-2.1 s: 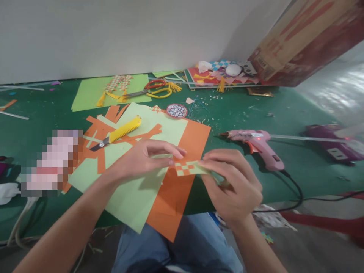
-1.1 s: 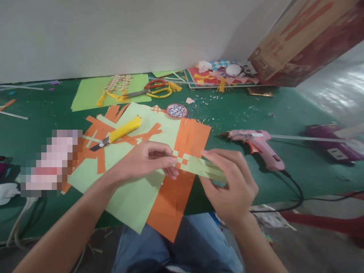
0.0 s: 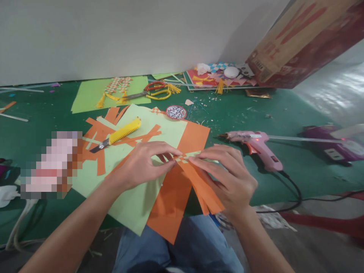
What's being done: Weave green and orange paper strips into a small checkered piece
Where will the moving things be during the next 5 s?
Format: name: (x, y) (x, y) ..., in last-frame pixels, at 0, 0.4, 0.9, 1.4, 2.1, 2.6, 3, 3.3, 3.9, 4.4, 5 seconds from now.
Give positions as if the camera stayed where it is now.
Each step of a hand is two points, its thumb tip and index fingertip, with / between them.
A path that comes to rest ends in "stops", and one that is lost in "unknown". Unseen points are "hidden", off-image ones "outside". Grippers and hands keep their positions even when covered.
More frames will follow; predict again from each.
green and orange woven paper piece: (184, 161) (185, 161) (186, 163) (185, 162) (175, 153) (174, 151) (169, 157) (140, 127) (141, 139) (134, 133) (136, 133)
pink hot glue gun: (255, 143) (255, 143) (255, 143) (255, 143) (255, 143) (255, 143) (255, 143) (255, 143) (242, 130) (240, 131) (237, 132)
left hand: (177, 160)/(181, 159) (182, 166)/(183, 159) (182, 161)/(183, 165) (180, 157)/(181, 166) (178, 157)/(164, 165) (174, 154)/(169, 159) (174, 155)/(169, 164) (148, 127)/(145, 136) (152, 144)/(147, 143) (140, 132)/(138, 138) (139, 130)/(139, 141)
right hand: (199, 161)/(189, 163) (198, 161)/(189, 162) (197, 161)/(189, 165) (197, 162)/(188, 165) (211, 151)/(202, 155) (226, 153)/(217, 159) (175, 152)/(176, 155) (268, 125)/(249, 133) (249, 139)/(248, 150) (193, 111)/(191, 108) (156, 98)/(152, 96)

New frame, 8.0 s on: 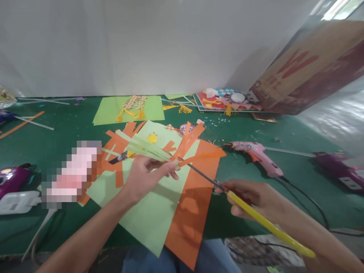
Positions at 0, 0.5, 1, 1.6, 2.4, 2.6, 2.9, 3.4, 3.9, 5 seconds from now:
green and orange woven paper piece: (175, 159) (174, 159) (172, 160) (173, 160) (172, 162) (172, 163) (169, 162) (172, 163) (178, 173) (192, 171)
scissors with red and yellow handles: (221, 187) (218, 191) (220, 191) (209, 189) (201, 186) (201, 185) (203, 186) (211, 171) (244, 159) (234, 157)
left hand: (178, 163)/(176, 171) (174, 161)/(173, 168) (172, 163)/(172, 164) (180, 163)/(174, 175) (179, 166)/(175, 174) (180, 165)/(173, 177) (177, 164)/(174, 174) (180, 164)/(176, 174) (187, 174)/(186, 176) (164, 146)/(189, 183)
right hand: (219, 210)/(228, 206) (230, 210)/(212, 207) (241, 207)/(214, 212) (219, 205)/(204, 205) (208, 203)/(204, 205) (205, 202)/(205, 205) (199, 202)/(205, 204) (213, 184)/(207, 186) (217, 180)/(215, 174) (198, 167)/(201, 166)

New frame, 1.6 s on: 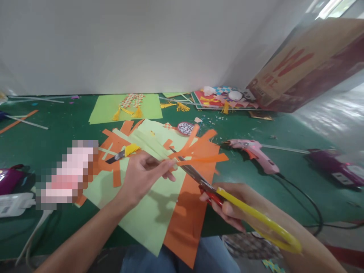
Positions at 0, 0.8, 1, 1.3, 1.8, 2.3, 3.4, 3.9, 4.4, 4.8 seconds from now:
green and orange woven paper piece: (171, 159) (170, 161) (170, 161) (167, 161) (169, 162) (176, 172) (190, 170) (189, 171) (188, 173) (191, 184)
scissors with red and yellow handles: (208, 187) (202, 184) (202, 183) (203, 184) (213, 168) (243, 154) (231, 154) (236, 155) (235, 154) (208, 147)
wide orange paper strip: hidden hidden hidden hidden hidden hidden (44, 147) (89, 146) (116, 145) (130, 145)
left hand: (178, 161)/(172, 174) (177, 165)/(173, 173) (178, 164)/(171, 175) (175, 162)/(172, 173) (178, 163)/(174, 173) (185, 173)/(184, 174) (161, 145)/(187, 182) (70, 118)/(48, 125) unknown
right hand: (217, 203)/(202, 204) (206, 201)/(202, 203) (203, 200)/(203, 204) (197, 200)/(203, 202) (211, 182)/(205, 185) (215, 178)/(213, 172) (196, 166)/(199, 164) (202, 168)/(208, 165) (199, 168)/(206, 165) (194, 167)/(198, 161)

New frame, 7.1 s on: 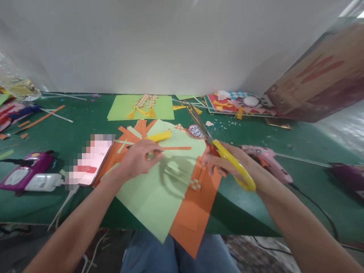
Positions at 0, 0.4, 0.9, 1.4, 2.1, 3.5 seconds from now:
green and orange woven paper piece: (195, 184) (195, 182) (198, 161) (201, 146) (182, 153) (177, 154)
scissors with red and yellow handles: (210, 140) (228, 155) (225, 156) (237, 131) (224, 138) (223, 180)
left hand: (163, 154)/(163, 154) (179, 176)/(183, 180) (187, 162)/(194, 164) (152, 126)/(181, 136) (184, 152)/(179, 158) (184, 154)/(177, 151)
right hand: (198, 157)/(207, 155) (218, 167)/(219, 166) (207, 171)/(215, 162) (203, 146)/(212, 147) (192, 149)/(202, 155) (215, 190)/(228, 196)

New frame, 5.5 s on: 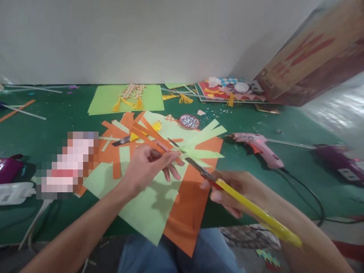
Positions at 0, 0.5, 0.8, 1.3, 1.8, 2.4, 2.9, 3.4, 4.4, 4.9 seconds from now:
green and orange woven paper piece: (177, 152) (178, 154) (177, 154) (176, 152) (184, 162) (183, 160) (175, 147) stops
scissors with red and yellow handles: (208, 176) (209, 177) (213, 171) (220, 163) (244, 140) (246, 138) (273, 178) (222, 176) (220, 174) (218, 173)
left hand: (182, 153)/(181, 167) (183, 157)/(184, 163) (183, 158)/(181, 166) (179, 150)/(177, 159) (192, 166)/(179, 164) (189, 165)/(183, 170) (178, 153)/(171, 164) (178, 158)/(166, 166) stops

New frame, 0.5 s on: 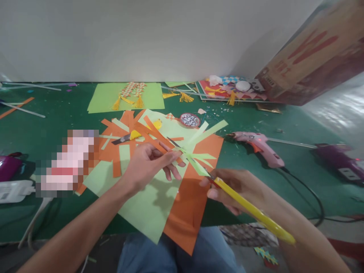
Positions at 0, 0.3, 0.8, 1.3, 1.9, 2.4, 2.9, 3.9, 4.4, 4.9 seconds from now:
green and orange woven paper piece: (178, 152) (177, 153) (176, 151) (184, 160) (183, 158) (175, 145) stops
scissors with red and yellow handles: (209, 175) (214, 170) (220, 162) (246, 138) (248, 136) (273, 176) (222, 174) (220, 173) stops
left hand: (184, 155)/(185, 162) (183, 156)/(182, 165) (180, 149)/(177, 157) (193, 164)/(179, 162) (190, 164)/(183, 168) (179, 151)/(172, 162) (178, 156)/(167, 164) stops

